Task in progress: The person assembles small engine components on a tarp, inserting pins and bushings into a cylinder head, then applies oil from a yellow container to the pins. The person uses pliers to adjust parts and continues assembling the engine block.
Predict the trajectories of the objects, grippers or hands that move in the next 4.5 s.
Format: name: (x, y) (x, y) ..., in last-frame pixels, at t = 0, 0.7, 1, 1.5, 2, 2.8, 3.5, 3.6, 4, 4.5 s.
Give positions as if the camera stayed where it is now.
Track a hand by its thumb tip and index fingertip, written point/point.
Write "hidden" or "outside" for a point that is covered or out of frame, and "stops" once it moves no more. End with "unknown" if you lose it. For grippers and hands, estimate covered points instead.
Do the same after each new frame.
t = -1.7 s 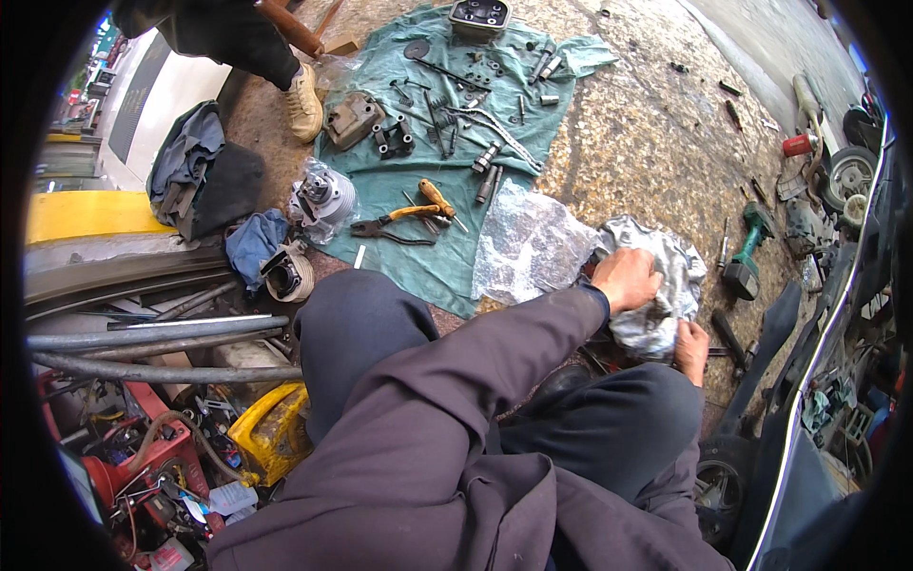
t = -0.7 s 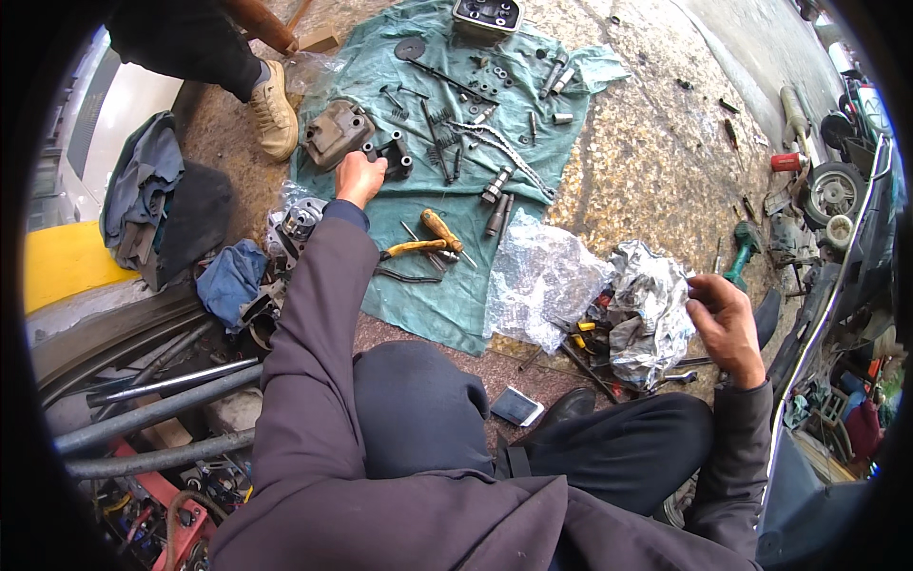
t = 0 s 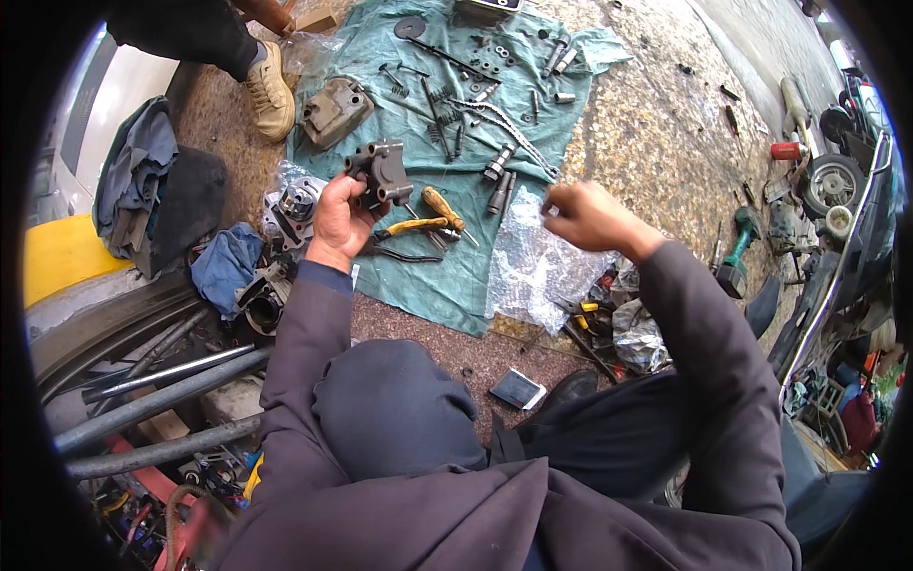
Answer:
dark metal rocker arm holder: (381, 173) (383, 200) (388, 201) (430, 190) (602, 212) (715, 197) (642, 176) (591, 155) (444, 103) (395, 103)
left hand: (359, 184)/(369, 168) (380, 212)/(355, 180) (390, 216)/(369, 175) (433, 213)/(418, 154) (579, 257)/(593, 112) (692, 203)/(659, 114) (563, 89)/(552, 77) (503, 59)/(499, 48) (351, 42)/(367, 41) (308, 53)/(339, 44)
right hand: (551, 221)/(550, 215) (458, 157)/(460, 155) (473, 150)/(470, 145) (535, 130)/(549, 155) (654, 193)/(627, 194) (745, 177)/(716, 189) (688, 171)/(666, 192) (669, 164)/(659, 178) (625, 147)/(615, 153) (615, 178)/(603, 169)

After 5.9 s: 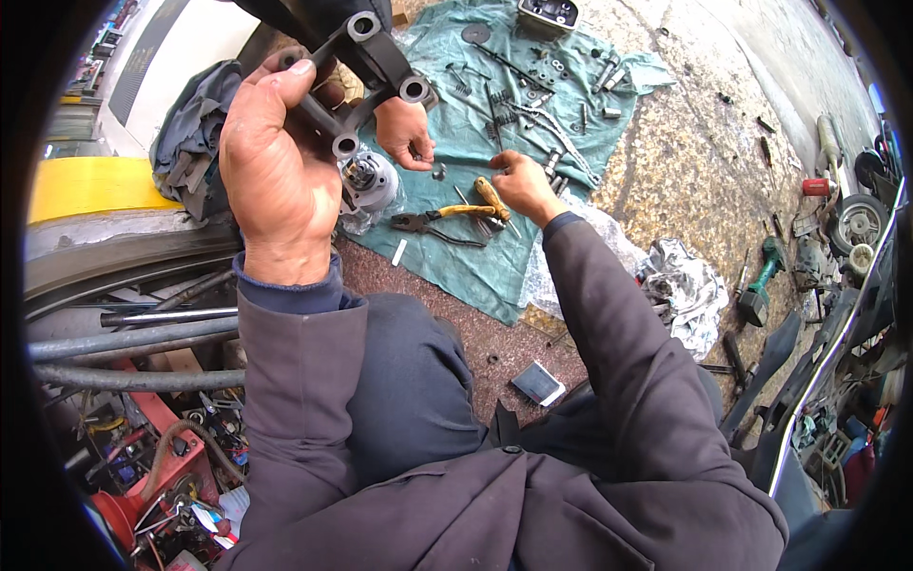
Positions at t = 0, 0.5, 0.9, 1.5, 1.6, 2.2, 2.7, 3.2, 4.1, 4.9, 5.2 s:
dark metal rocker arm holder: (357, 81) (363, 95) (386, 80) (607, 67) (650, 101) (717, 249) (693, 259) (681, 270) (652, 238) (665, 259) (662, 246)
curved steel rocker arm: (439, 171) (476, 152) (530, 127) (702, 70) (746, 92) (787, 204) (759, 220) (743, 239) (722, 214) (740, 228) (747, 221)
left hand: (285, 71)/(307, 55) (303, 78)/(321, 64) (351, 72)/(345, 54) (614, 106)/(579, 28) (650, 128)/(623, 46) (713, 248)/(723, 166) (701, 270)/(702, 177) (705, 258)/(697, 186) (643, 139)/(687, 174) (690, 208)/(696, 170) (683, 194)/(686, 160)
right hand: (497, 176)/(494, 164) (454, 198)/(456, 195) (475, 126)/(480, 126) (698, 105)/(703, 99) (738, 118)/(735, 109) (782, 183)/(785, 169) (753, 195)/(756, 175) (740, 224)/(738, 206) (726, 204)/(719, 186) (740, 214)/(729, 190) (744, 209)/(735, 187)

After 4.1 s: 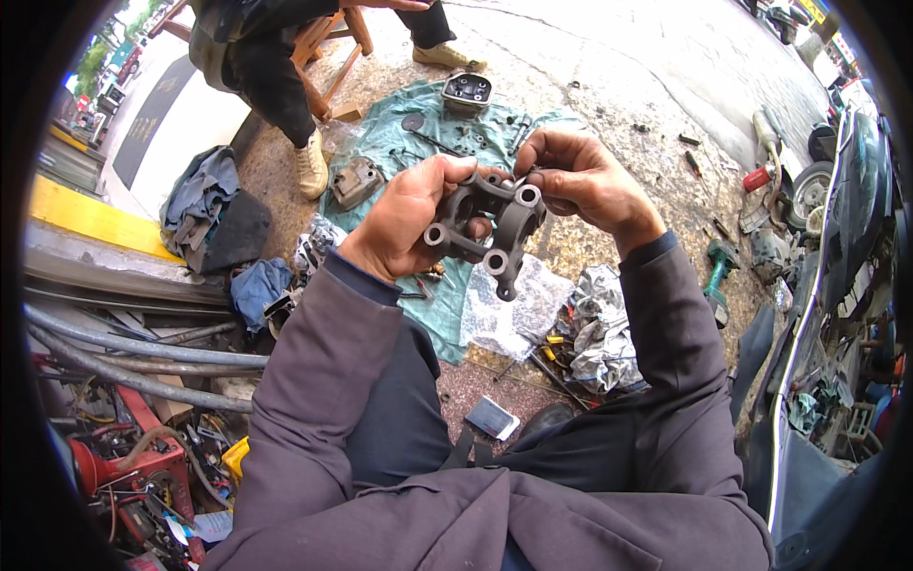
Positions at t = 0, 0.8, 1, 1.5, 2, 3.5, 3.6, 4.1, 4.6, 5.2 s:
dark metal rocker arm holder: (488, 228) (481, 232) (479, 225) (459, 201) (420, 161) (453, 158) (450, 155) (462, 150) (457, 160) (452, 159)
curved steel rocker arm: (506, 184) (513, 185) (517, 178) (521, 163) (510, 197) (495, 203) (504, 212) (502, 217) (498, 204) (499, 202)
left hand: (457, 161)/(505, 176) (466, 185)/(502, 168) (460, 179)/(496, 165) (424, 150)/(471, 137) (409, 133)/(459, 134) (430, 134)/(451, 115) (438, 139)/(431, 105) (434, 142)/(432, 96) (415, 139)/(440, 115) (434, 158)/(441, 126)
right hand: (526, 181)/(523, 172) (528, 180)/(521, 169) (529, 175)/(525, 165) (534, 158)/(534, 152) (521, 170)/(520, 167) (505, 186)/(493, 180) (510, 187)/(494, 176) (510, 194)/(496, 182) (508, 194)/(495, 176) (508, 195)/(497, 171)

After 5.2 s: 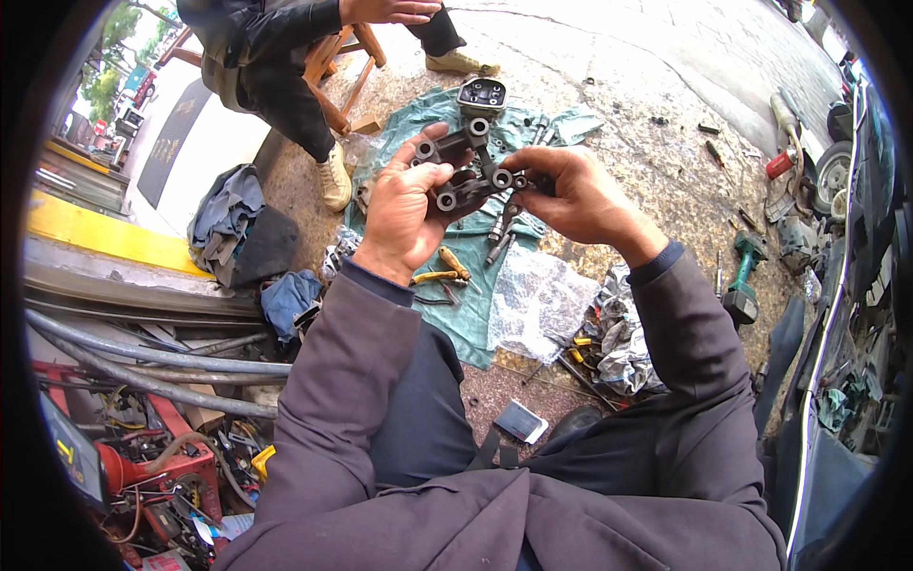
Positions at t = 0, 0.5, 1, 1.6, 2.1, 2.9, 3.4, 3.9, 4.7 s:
dark metal rocker arm holder: (462, 167) (466, 168) (480, 165) (488, 193) (464, 194) (487, 203) (501, 240) (504, 241) (457, 193)
curved steel rocker arm: (512, 207) (516, 196) (526, 184) (533, 194) (541, 172) (532, 173) (520, 224) (513, 228) (447, 179)
left hand: (444, 168)/(450, 135) (413, 146)/(452, 137) (422, 150)/(469, 155) (462, 171)/(477, 169) (430, 162)/(474, 148) (489, 195)/(482, 158) (485, 203)/(512, 185) (497, 220)/(508, 192) (420, 180)/(433, 148)
right hand: (521, 199)/(507, 176) (518, 197)/(507, 173) (528, 175)/(517, 157) (537, 181)/(518, 159) (550, 159)/(542, 154) (553, 165)/(546, 157) (541, 205)/(532, 194) (527, 210)/(518, 198) (554, 149)/(531, 120)

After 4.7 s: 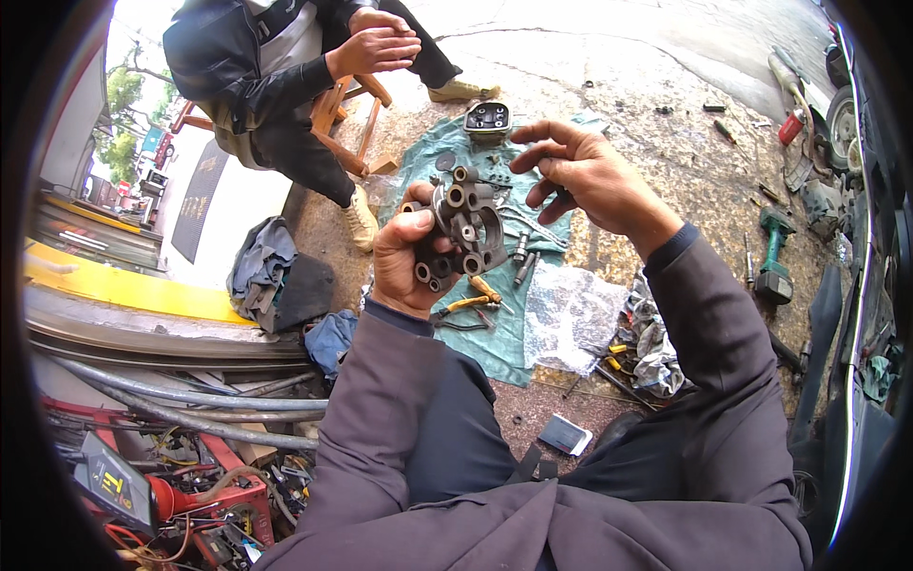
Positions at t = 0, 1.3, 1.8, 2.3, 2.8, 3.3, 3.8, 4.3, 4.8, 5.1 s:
dark metal rocker arm holder: (456, 228) (459, 221) (459, 219) (456, 214) (471, 218) (476, 216) (475, 216) (474, 217) (479, 223) (480, 224)
curved steel rocker arm: (445, 217) (445, 201) (445, 202) (448, 197) (462, 200) stops
dark steel rocker shaft pin: hidden (507, 167) (495, 172) (505, 177) (517, 186) (517, 188) (516, 189) (510, 182) (511, 193) (512, 193)
left hand: (420, 222)/(427, 190) (437, 211)/(425, 191) (435, 213)/(425, 192) (449, 216)/(431, 195) (461, 219)/(444, 198) (474, 219)/(454, 203) (477, 218)/(455, 191) (464, 219)/(450, 188) stops
right hand: (543, 169)/(517, 145) (534, 137)/(520, 123) (524, 149)/(514, 141) (521, 166)/(513, 169) (523, 167)/(526, 194) (513, 172)/(523, 204) (513, 174)/(521, 202) (516, 176)/(513, 187) (512, 193)/(518, 200) (513, 193)/(519, 200)

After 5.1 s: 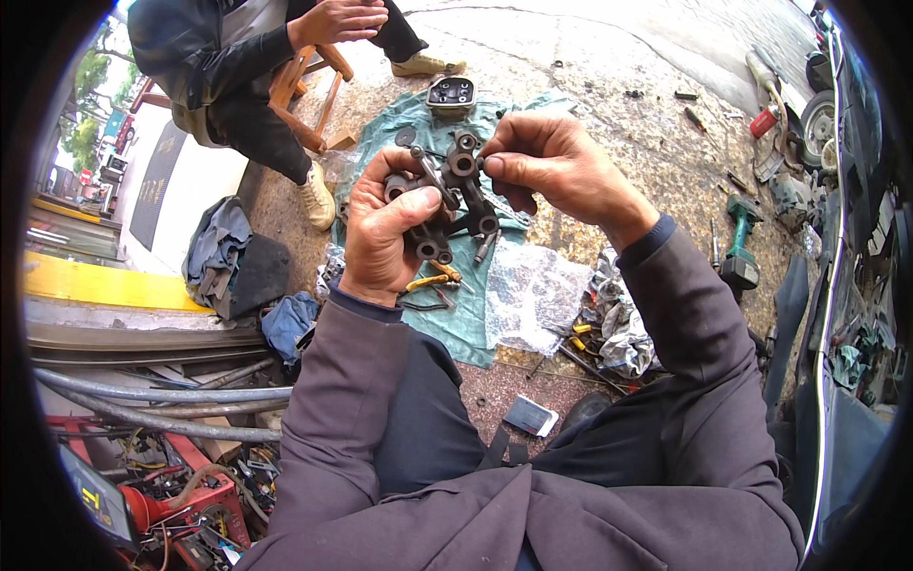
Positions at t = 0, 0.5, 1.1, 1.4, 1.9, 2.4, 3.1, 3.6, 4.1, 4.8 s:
dark metal rocker arm holder: (445, 197) (441, 200) (443, 200) (449, 203) (434, 188) (431, 186) (402, 192) (345, 199) (306, 211) (303, 206)
curved steel rocker arm: (431, 176) (423, 176) (426, 179) (435, 182) (420, 169) (417, 165) (402, 173) (342, 185) (305, 201) (298, 196)
left hand: (424, 196)/(419, 164) (415, 189)/(415, 157) (416, 193)/(421, 160) (424, 202)/(418, 160) (415, 189)/(404, 157) (416, 175)/(405, 155) (380, 186)/(385, 152) (307, 191)/(317, 172) (295, 211)/(297, 196) (297, 213)/(297, 196)
right hand: (483, 164)/(488, 172) (482, 153)/(482, 164) (478, 158)/(479, 167) (483, 164)/(484, 168) (478, 163)/(466, 154) (469, 168)/(456, 152) (429, 166)/(416, 153) (433, 195)/(432, 193) (405, 261)/(397, 254) (404, 231)/(404, 226)

